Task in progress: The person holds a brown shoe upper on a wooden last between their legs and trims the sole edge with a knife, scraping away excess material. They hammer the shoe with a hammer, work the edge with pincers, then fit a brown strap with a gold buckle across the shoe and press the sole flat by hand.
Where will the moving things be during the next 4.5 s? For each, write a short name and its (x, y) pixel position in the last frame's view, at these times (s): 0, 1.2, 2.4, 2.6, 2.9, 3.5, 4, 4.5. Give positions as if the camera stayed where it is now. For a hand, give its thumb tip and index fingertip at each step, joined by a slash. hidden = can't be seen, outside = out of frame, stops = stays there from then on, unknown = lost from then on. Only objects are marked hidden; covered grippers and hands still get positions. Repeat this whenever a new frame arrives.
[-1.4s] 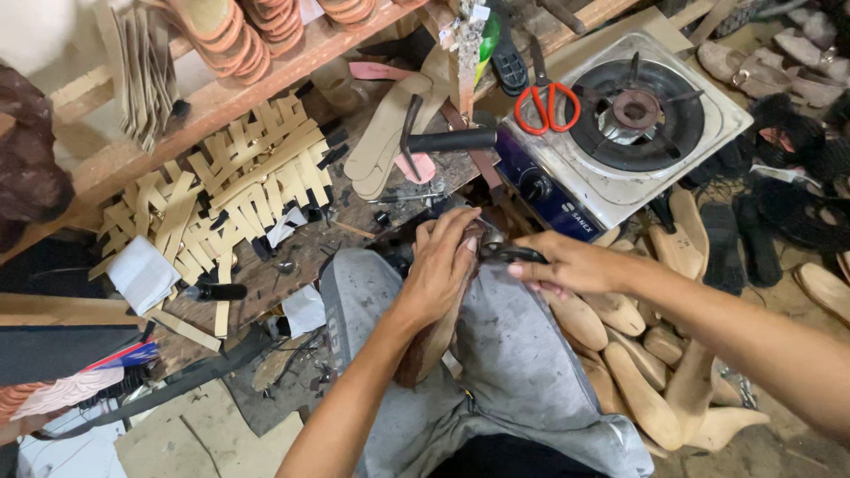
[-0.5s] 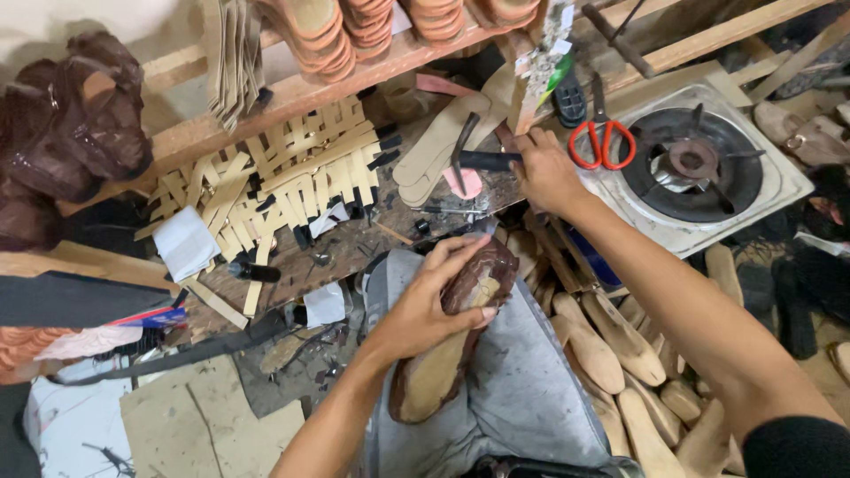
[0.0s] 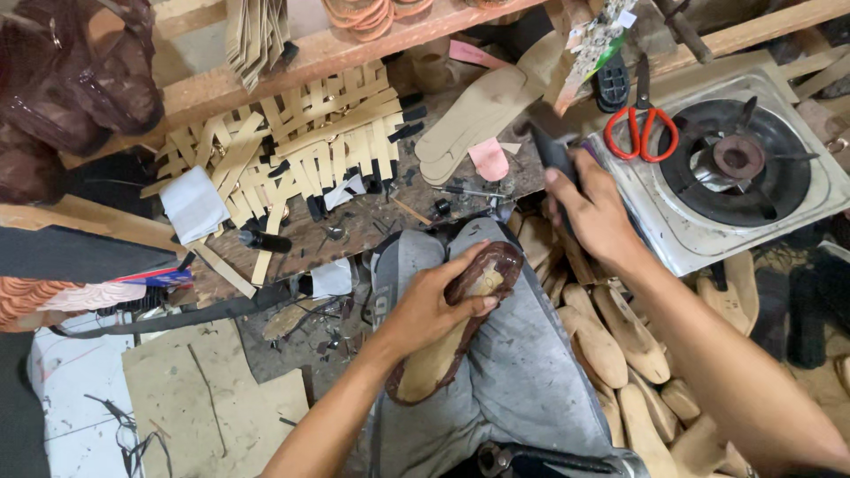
cobbler's hammer with black handle: (555, 159) (584, 280) (556, 307) (571, 319) (555, 305) (560, 301) (570, 274) (564, 290)
left hand: (495, 305)/(487, 238) (489, 314)/(482, 248) (492, 309)/(500, 275) (490, 314)/(499, 282) (493, 311)/(473, 257) (484, 306)/(472, 264) (490, 307)/(482, 265) (478, 315)/(473, 269)
right hand: (547, 173)/(553, 178) (561, 313)/(569, 325) (547, 331)/(560, 310) (546, 324)/(564, 310) (547, 321)/(562, 305) (547, 319)/(554, 299) (556, 308)/(570, 271) (556, 318)/(564, 292)

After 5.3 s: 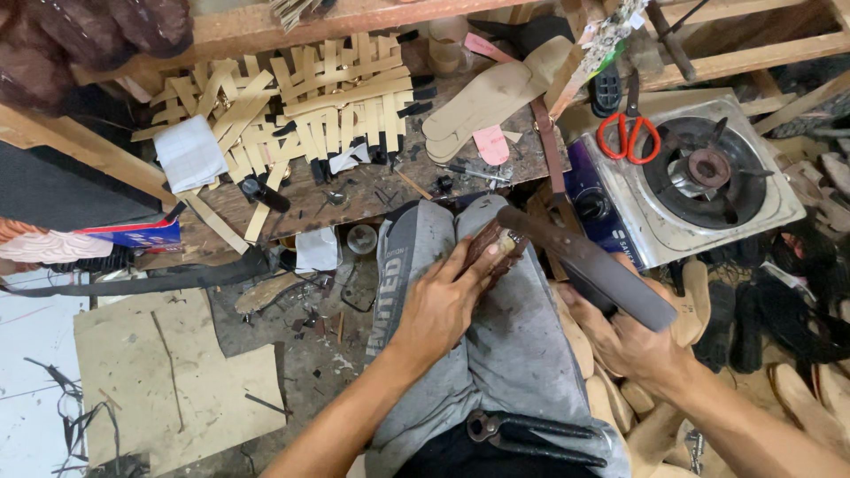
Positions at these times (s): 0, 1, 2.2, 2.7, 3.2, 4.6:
brown shoe on a wooden last: (467, 285) (469, 281) (468, 283) (473, 284) (473, 288) (418, 239)
cobbler's hammer with black handle: (587, 279) (573, 305) (545, 287) (608, 332) (570, 315) (502, 124)
left hand: (482, 283)/(495, 246) (479, 278)/(448, 224) (482, 278)/(466, 238) (492, 286)/(475, 245) (501, 298)/(485, 235) (411, 220)/(382, 194)
right hand: (566, 290)/(573, 268) (545, 302)/(561, 283) (543, 308)/(554, 290) (559, 302)/(572, 294) (553, 328)/(566, 316) (511, 146)/(524, 127)

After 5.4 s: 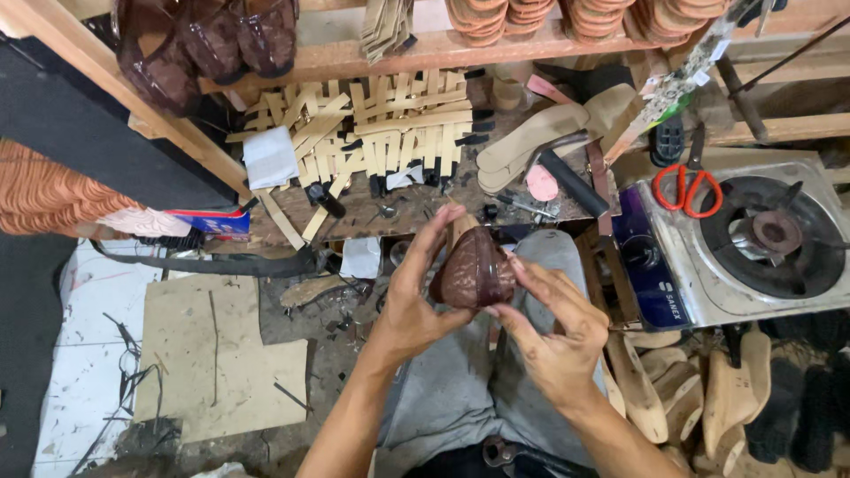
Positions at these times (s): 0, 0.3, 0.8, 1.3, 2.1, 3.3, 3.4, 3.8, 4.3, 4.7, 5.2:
brown shoe on a wooden last: (473, 268) (461, 316) (465, 339) (468, 321) (449, 291) (493, 309) (494, 308) (471, 331) (443, 372) (431, 351) (431, 351)
left hand: (481, 306)/(445, 208) (478, 331)/(448, 254) (479, 354)/(448, 282) (415, 278)/(467, 260) (391, 258)/(465, 239) (438, 265)/(453, 237) (440, 264)/(452, 237) (443, 273)/(418, 237) (430, 326)/(414, 301) (378, 291)/(369, 273) (369, 249)/(369, 237)
right hand: (492, 306)/(512, 264) (486, 355)/(501, 307) (450, 389)/(498, 320) (471, 423)/(507, 360) (472, 396)/(509, 333) (536, 366)/(493, 353) (536, 363)/(493, 352) (503, 414)/(517, 364) (498, 437)/(480, 427) (540, 335)/(537, 322) (546, 311)/(543, 300)

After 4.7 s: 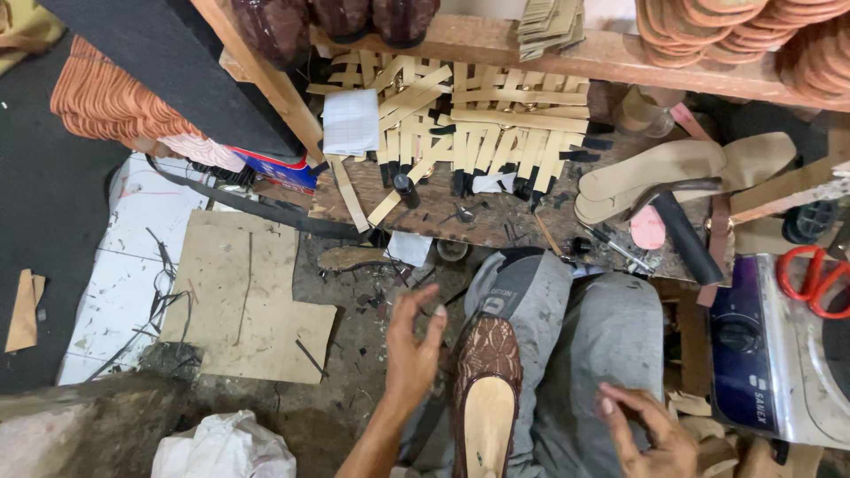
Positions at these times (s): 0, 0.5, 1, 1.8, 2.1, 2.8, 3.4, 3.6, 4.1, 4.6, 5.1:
brown shoe on a wooden last: (487, 398) (487, 398) (481, 405) (492, 413) (492, 445) (492, 445) (518, 450) outside outside outside outside
brown strap with gold buckle: (717, 242) (717, 242) (714, 255) (704, 289) (568, 401) (495, 451) (521, 468) outside outside outside outside
left hand: (441, 311)/(434, 287) (441, 263)/(444, 249) (478, 325)/(488, 317) (500, 339)/(504, 322) (519, 370)/(530, 354) (420, 439)/(424, 447) (470, 471)/(471, 466) outside outside outside outside
right hand: (602, 404)/(602, 387) (615, 378)/(613, 363) (730, 286)/(730, 277) (736, 330)/(732, 320) (573, 425)/(573, 391) (561, 465)/(564, 472) outside outside outside outside outside

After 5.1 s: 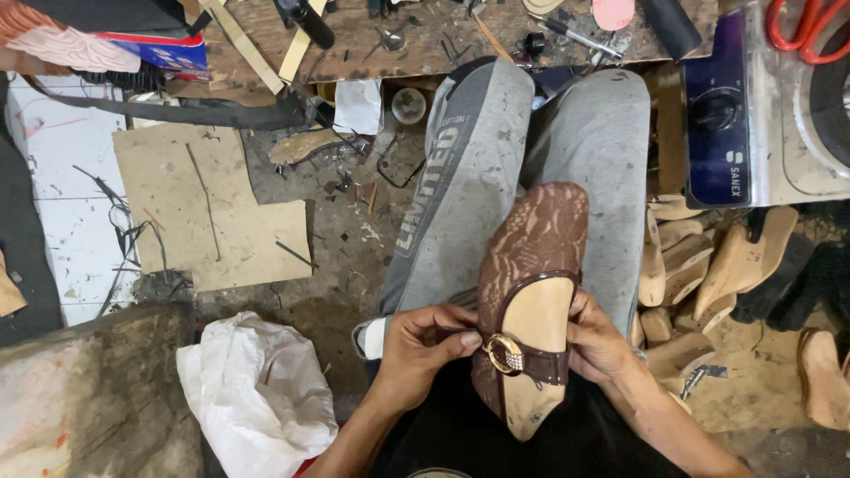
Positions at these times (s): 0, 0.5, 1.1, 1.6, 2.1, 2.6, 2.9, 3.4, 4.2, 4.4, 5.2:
brown shoe on a wooden last: (531, 308) (541, 316) (457, 343) (478, 343) (563, 373) (581, 131) (575, 147) (565, 155) (554, 154) (549, 153) (558, 154)
brown strap with gold buckle: (529, 362) (534, 369) (466, 398) (479, 416) (503, 422) (544, 168) (552, 166) (545, 163) (543, 159) (540, 153) (533, 170)
left hand: (469, 339)/(465, 335) (473, 341)/(469, 339) (455, 334)/(468, 319) (464, 340)/(480, 318) (491, 341)/(530, 332) (517, 147)/(513, 131) (547, 188)/(562, 137) (531, 199)/(545, 128) (533, 203)/(543, 130) (528, 205)/(538, 102) (536, 206)/(546, 113)
right hand: (561, 324)/(537, 297) (564, 333)/(546, 305) (524, 362)/(535, 355) (534, 361)/(525, 339) (542, 312)/(493, 286) (659, 198)/(677, 187) (547, 195)/(574, 131) (576, 200)/(561, 151) (563, 172)/(562, 146) (554, 157)/(556, 142) (552, 186)/(546, 163)

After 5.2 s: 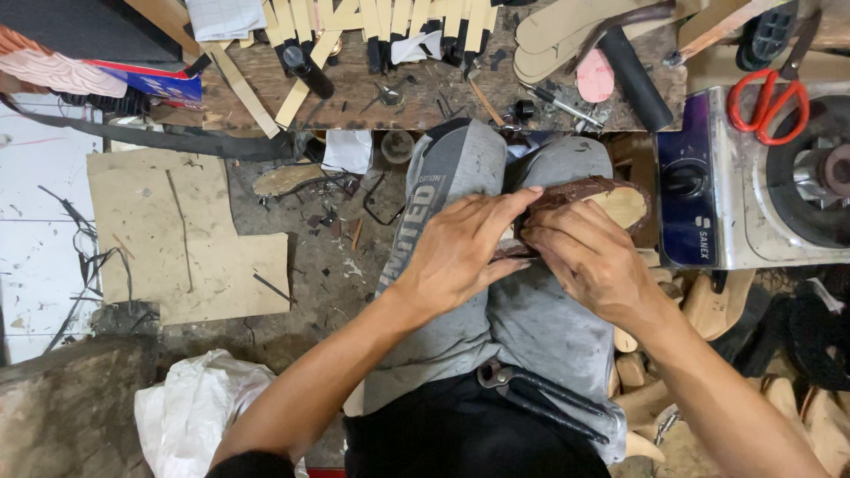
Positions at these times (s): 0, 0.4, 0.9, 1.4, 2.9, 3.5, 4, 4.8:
left hand: (523, 269)/(534, 187) (519, 265)/(517, 215) (508, 269)/(506, 236) (504, 270)/(508, 238) (514, 271)/(515, 218) (513, 272)/(516, 226) (513, 273)/(513, 248) (508, 280)/(506, 258)
right hand: (538, 251)/(533, 231) (562, 268)/(522, 234) (528, 265)/(535, 256) (528, 246)/(535, 240) (531, 246)/(537, 238) (533, 254)/(541, 246) (528, 252)/(534, 234) (523, 267)/(527, 227)

